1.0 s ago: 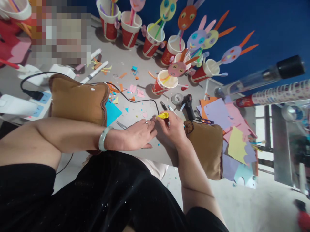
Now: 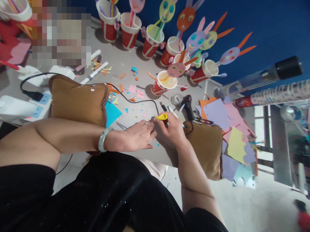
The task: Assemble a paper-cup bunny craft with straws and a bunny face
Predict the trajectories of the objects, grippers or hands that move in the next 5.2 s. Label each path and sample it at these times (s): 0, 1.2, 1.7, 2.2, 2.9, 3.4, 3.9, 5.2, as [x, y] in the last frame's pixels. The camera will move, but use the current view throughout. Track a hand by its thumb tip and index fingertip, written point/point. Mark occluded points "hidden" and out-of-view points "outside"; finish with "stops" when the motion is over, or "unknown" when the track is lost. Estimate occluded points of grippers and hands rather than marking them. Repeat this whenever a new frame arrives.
yellow glue bottle: [162, 117] [162, 116] [162, 118] [172, 113] [165, 116] [154, 111] [152, 112] [151, 112]
left hand: [151, 146]/[153, 129] [151, 146]/[152, 130] [151, 146]/[153, 129] [150, 146]/[152, 130] [147, 140]/[148, 127] [147, 136]/[152, 124] [147, 133]/[152, 124] [148, 141]/[152, 125]
right hand: [157, 119]/[157, 118] [157, 119]/[157, 118] [156, 119]/[157, 118] [166, 112]/[169, 112] [159, 116]/[161, 113] [150, 113]/[151, 112] [147, 113]/[148, 113] [147, 114]/[147, 112]

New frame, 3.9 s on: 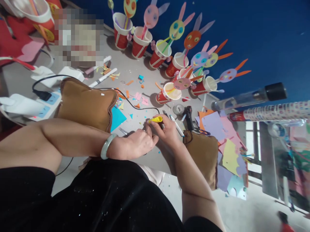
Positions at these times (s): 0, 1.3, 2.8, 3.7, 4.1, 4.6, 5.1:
left hand: [149, 140]/[154, 131] [150, 148]/[154, 132] stops

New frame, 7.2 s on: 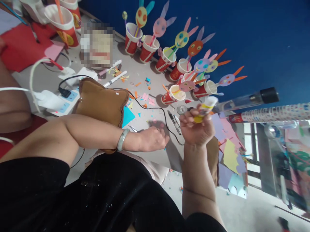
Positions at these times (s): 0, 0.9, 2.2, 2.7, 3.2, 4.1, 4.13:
yellow glue bottle: [204, 110] [136, 104] stops
small pink paper cutout: [150, 122] [150, 122] [150, 122] [156, 119] [158, 120] [186, 133] [185, 133]
left hand: [163, 143]/[160, 136] [169, 161]/[162, 153] [166, 161]/[160, 153] [166, 162]/[160, 153] [166, 160]/[161, 153] [175, 124]/[173, 130] [176, 125]/[173, 130]
right hand: [202, 112]/[191, 110] [136, 108]/[138, 104] [157, 119]/[154, 119] [156, 119]/[155, 121] [160, 118]/[159, 120] [176, 133]/[174, 134] [176, 133]/[174, 134]

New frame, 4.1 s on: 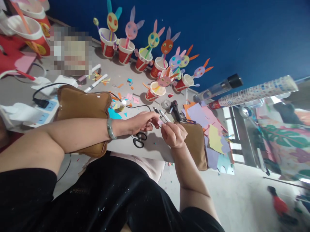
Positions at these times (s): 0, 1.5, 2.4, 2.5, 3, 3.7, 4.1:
small pink paper cutout: [160, 122] [157, 123] [161, 108] [161, 106] [146, 72] [142, 83] [143, 82]
left hand: [159, 119]/[157, 123] [154, 123]/[154, 122] [159, 108]/[157, 108] [159, 107]/[157, 108] [144, 74]/[143, 72] [142, 84]/[141, 83] [142, 82]/[141, 80]
right hand: [161, 126]/[159, 127] [154, 122]/[158, 124] [164, 105]/[164, 110] [163, 104]/[163, 110] [155, 100]/[158, 101] [155, 98]/[154, 96] [154, 98]/[153, 96]

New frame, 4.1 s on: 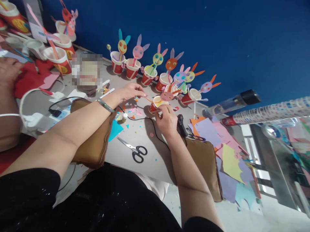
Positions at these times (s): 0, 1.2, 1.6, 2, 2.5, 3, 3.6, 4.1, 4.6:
left hand: [145, 96]/[144, 95] [147, 99]/[145, 97] [148, 99]/[144, 94] [146, 99]/[145, 94] [148, 99]/[147, 94] [148, 101]/[147, 95] [148, 101]/[147, 95] [148, 103]/[147, 98] [148, 99]/[145, 100]

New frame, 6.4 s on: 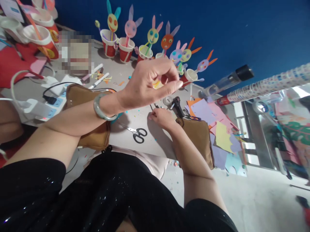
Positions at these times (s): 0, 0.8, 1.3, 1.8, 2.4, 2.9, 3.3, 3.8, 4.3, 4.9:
small pink paper cutout: [155, 115] [169, 107] [167, 107] [167, 104] [167, 104] [166, 104] [176, 98] [175, 89] stops
left hand: [179, 79]/[172, 88] [166, 100]/[163, 106] [164, 107]/[162, 108] [163, 103]/[162, 105] [163, 104]/[162, 105] [164, 104]/[162, 105] [173, 121]/[173, 115] [145, 81]/[145, 73] [145, 85]/[144, 82] [145, 82]/[143, 83]
right hand: [151, 116]/[151, 117] [170, 109]/[168, 109] [167, 109]/[164, 110] [169, 108]/[172, 108] [165, 104]/[166, 110] [165, 104]/[168, 108] [177, 96]/[179, 100] [176, 87]/[178, 90] [172, 90]/[175, 92] [172, 89]/[176, 93]

